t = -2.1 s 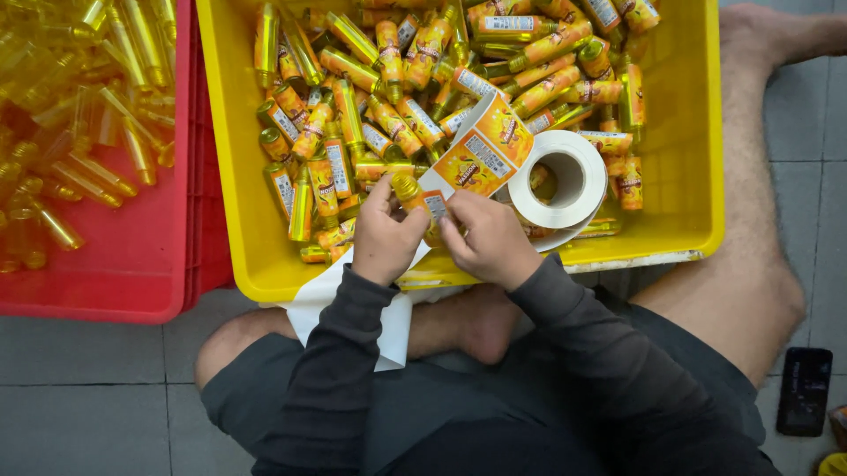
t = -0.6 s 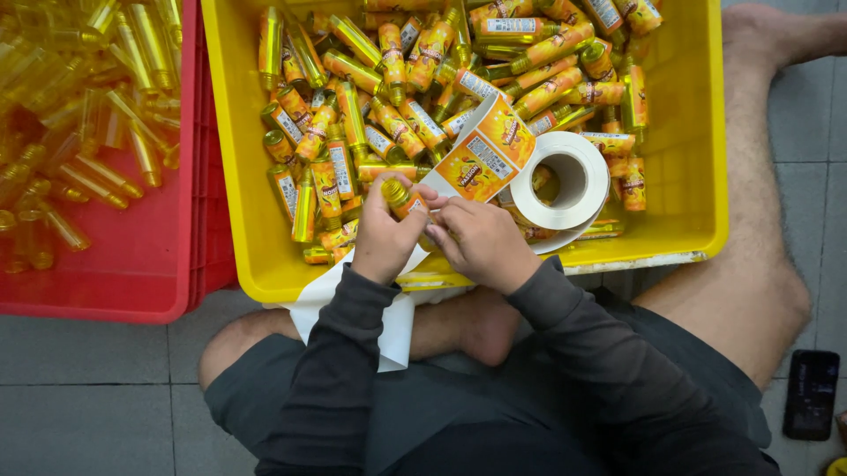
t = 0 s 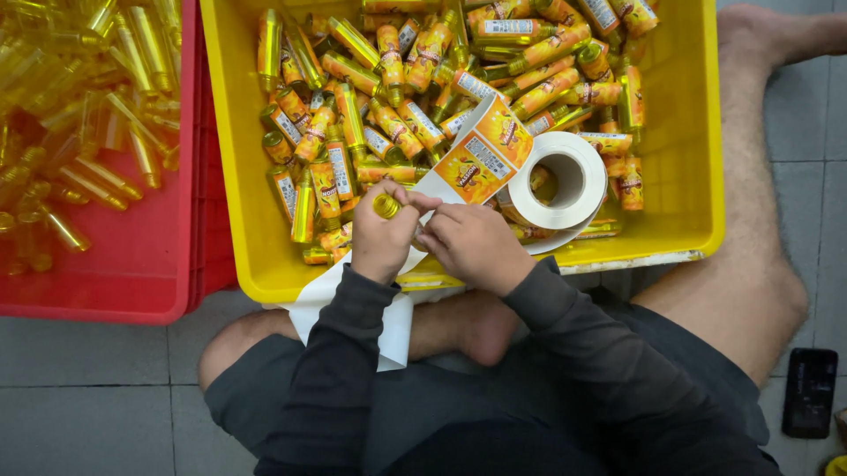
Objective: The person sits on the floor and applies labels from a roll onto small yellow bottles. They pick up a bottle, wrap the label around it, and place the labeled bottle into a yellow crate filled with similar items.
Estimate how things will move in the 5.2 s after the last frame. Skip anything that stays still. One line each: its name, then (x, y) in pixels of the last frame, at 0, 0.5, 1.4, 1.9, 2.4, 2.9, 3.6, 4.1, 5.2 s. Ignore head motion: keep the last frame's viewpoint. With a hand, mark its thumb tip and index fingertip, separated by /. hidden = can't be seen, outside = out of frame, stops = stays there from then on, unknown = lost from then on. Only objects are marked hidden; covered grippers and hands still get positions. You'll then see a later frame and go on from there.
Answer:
small yellow bottle with orange label: (394, 214) (392, 211) (393, 209) (392, 201) (405, 190) (389, 195) (373, 189) (371, 187) (299, 134)
orange sticker label: (474, 169) (474, 169) (474, 169) (474, 169) (474, 169) (474, 169) (474, 169) (473, 172) (463, 191)
left hand: (411, 213)/(402, 207) (413, 208)/(398, 200) (413, 221)/(407, 211) (416, 218)/(404, 188) (423, 225)/(413, 175) (413, 222)/(403, 182) (413, 220)/(361, 164) (401, 189)/(365, 160) (431, 223)/(438, 198)
right hand: (423, 236)/(436, 235) (420, 234)/(434, 233) (422, 237)/(438, 236) (425, 225)/(438, 228) (431, 217)/(435, 226) (428, 224)/(435, 229) (430, 220)/(434, 228) (430, 215)/(436, 224) (439, 224)/(445, 197)

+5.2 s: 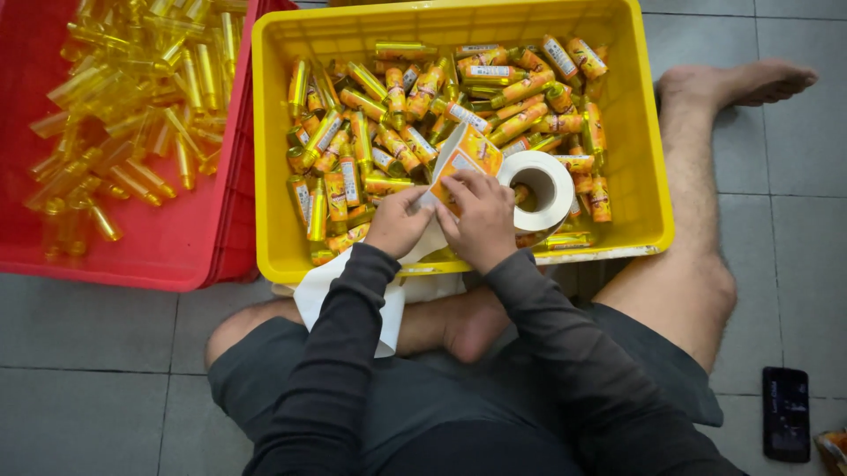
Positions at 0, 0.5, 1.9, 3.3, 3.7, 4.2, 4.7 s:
small yellow bottle: hidden hidden hidden (355, 200) (401, 216) (401, 204) (403, 214)
orange sticker label: (457, 178) (443, 167) (132, 207) (394, 247) (441, 213) (445, 205) (443, 212)
left hand: (430, 211)/(436, 191) (429, 206)/(429, 166) (130, 228)/(50, 207) (362, 207)/(328, 177) (376, 197)/(386, 182) (405, 211)/(385, 182) (392, 216)/(387, 183)
right hand: (436, 205)/(442, 182) (445, 183)/(439, 179) (151, 190)/(168, 192) (404, 227)/(414, 249) (444, 207)/(444, 202) (447, 200)/(450, 195) (442, 202)/(444, 200)

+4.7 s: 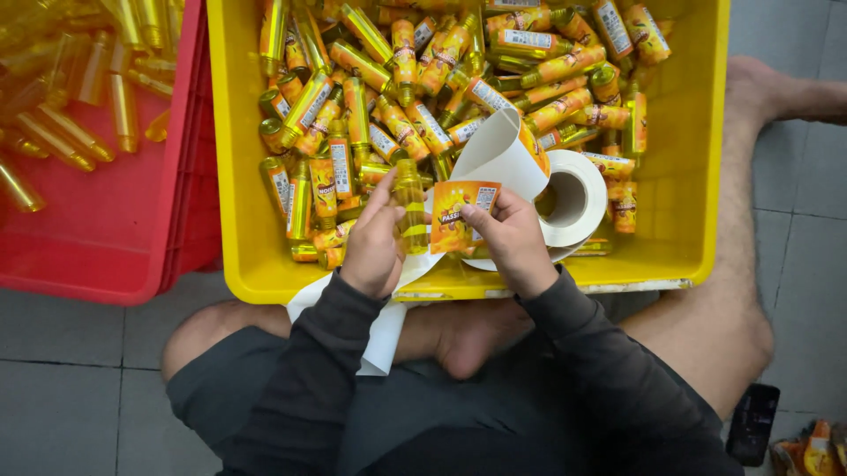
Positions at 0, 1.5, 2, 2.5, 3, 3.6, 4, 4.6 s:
orange sticker label: (463, 217) (456, 220) (455, 219) (453, 217) (449, 213) (444, 208) (445, 208) (435, 201)
left hand: (399, 213)/(394, 168) (413, 212)/(408, 161) (414, 213)/(409, 163) (416, 214)/(410, 164) (412, 211)/(417, 168) (438, 220)/(422, 173) (439, 218)/(423, 164) (431, 209)/(421, 172)

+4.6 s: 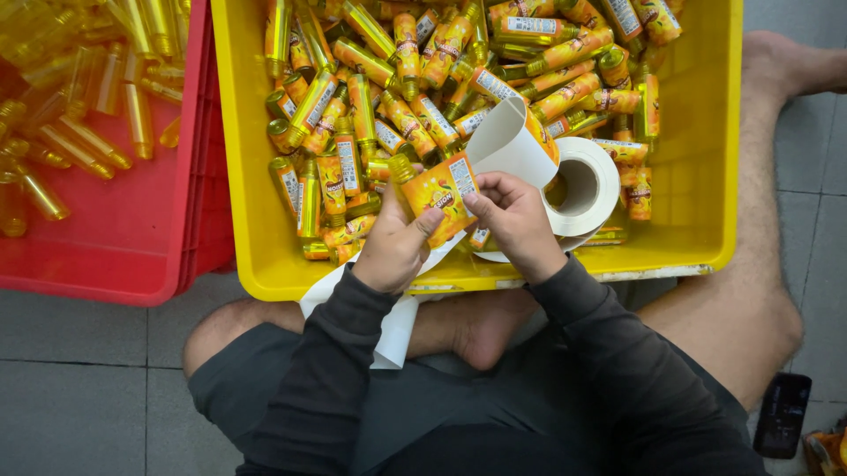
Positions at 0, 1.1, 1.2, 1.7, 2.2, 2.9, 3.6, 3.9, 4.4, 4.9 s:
small yellow bottle: (418, 197) (405, 195) (410, 199) (413, 197) (408, 195) (415, 187) (415, 179) (413, 183) (411, 189) (420, 187)
orange sticker label: (441, 198) (429, 200) (433, 201) (431, 201) (426, 201) (432, 187) (429, 184) (427, 191) (424, 196) (431, 195)
left hand: (436, 207)/(426, 170) (432, 215)/(419, 179) (435, 222)/(422, 181) (426, 227)/(407, 166) (420, 220)/(408, 164) (429, 218)/(422, 167) (442, 216)/(425, 169) (436, 220)/(425, 172) (436, 222)/(421, 183) (448, 231)/(431, 180)
right hand: (466, 197)/(466, 185) (454, 221)/(450, 197) (453, 222)/(450, 196) (453, 219)/(453, 194) (455, 218)/(453, 192) (462, 199)/(462, 176) (456, 210)/(455, 176) (458, 216)/(457, 179) (450, 227)/(450, 194) (453, 221)/(459, 188)

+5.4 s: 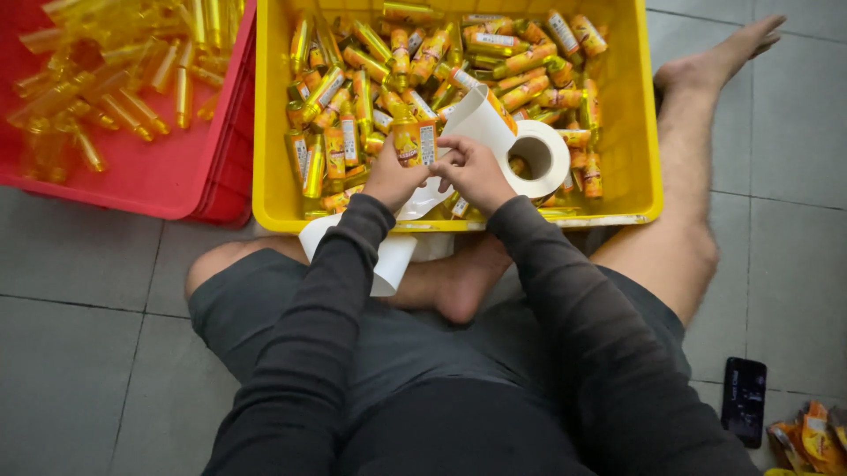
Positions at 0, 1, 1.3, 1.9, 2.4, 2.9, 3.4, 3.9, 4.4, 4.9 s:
small yellow bottle: (406, 138) (400, 133) (389, 133) (385, 123) (381, 122) (379, 121) (367, 126) (386, 123) (388, 108) (398, 110)
orange sticker label: (414, 144) (408, 138) (401, 138) (397, 133) (390, 126) (387, 125) (375, 129) (390, 130) (392, 117) (401, 120)
left hand: (433, 168)/(419, 138) (399, 152)/(399, 116) (397, 145)/(393, 118) (397, 112)/(396, 120) (395, 121)/(391, 117) (389, 117)/(386, 110) (379, 123)/(376, 117) (381, 112)/(376, 92) (389, 98)/(378, 84) (394, 102)/(400, 87)
right hand: (433, 167)/(437, 143) (414, 131)/(413, 121) (413, 129)/(418, 128) (402, 133)/(406, 130) (399, 134)/(402, 124) (399, 132)/(400, 110) (394, 143)/(393, 118) (402, 135)/(400, 117) (405, 126)/(419, 127) (401, 115)/(416, 138)

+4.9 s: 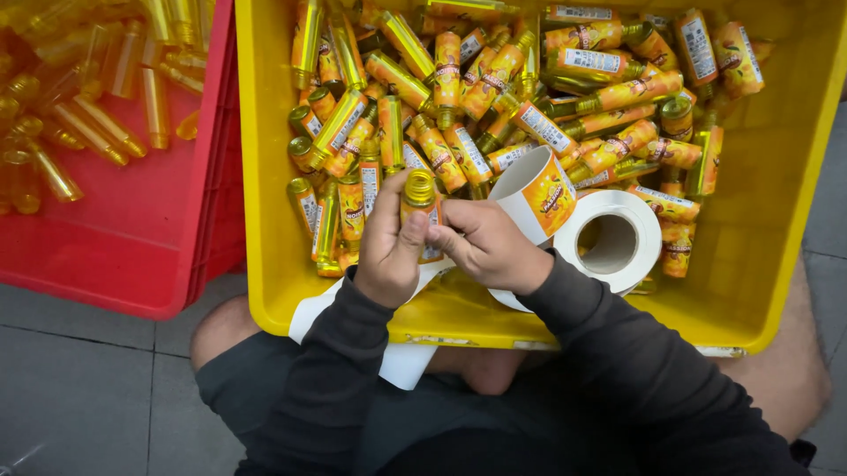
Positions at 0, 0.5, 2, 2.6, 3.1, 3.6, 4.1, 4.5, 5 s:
small yellow bottle: (421, 214) (421, 211) (414, 203) (403, 199) (390, 204) (392, 210) (405, 201) (428, 139) (453, 148)
orange sticker label: (423, 230) (427, 224) (421, 213) (411, 204) (401, 206) (409, 210) (420, 204) (434, 145) (459, 145)
roll of labels: (606, 242) (606, 242) (606, 242) (606, 242) (606, 242) (606, 242) (606, 242) (606, 242) (628, 247)
left hand: (415, 215)/(427, 172) (424, 210)/(412, 170) (389, 205)/(399, 166) (417, 207)/(401, 166) (404, 203)/(393, 188) (385, 197)/(379, 199) (387, 198)/(385, 196) (387, 195)/(339, 152) (484, 212)/(464, 178)
right hand: (424, 226)/(441, 246) (429, 242)/(457, 264) (429, 215)/(443, 225) (423, 207)/(439, 212) (417, 209)/(427, 206) (435, 196)/(429, 188) (446, 192)/(433, 183) (457, 193)/(482, 138) (595, 299)/(604, 292)

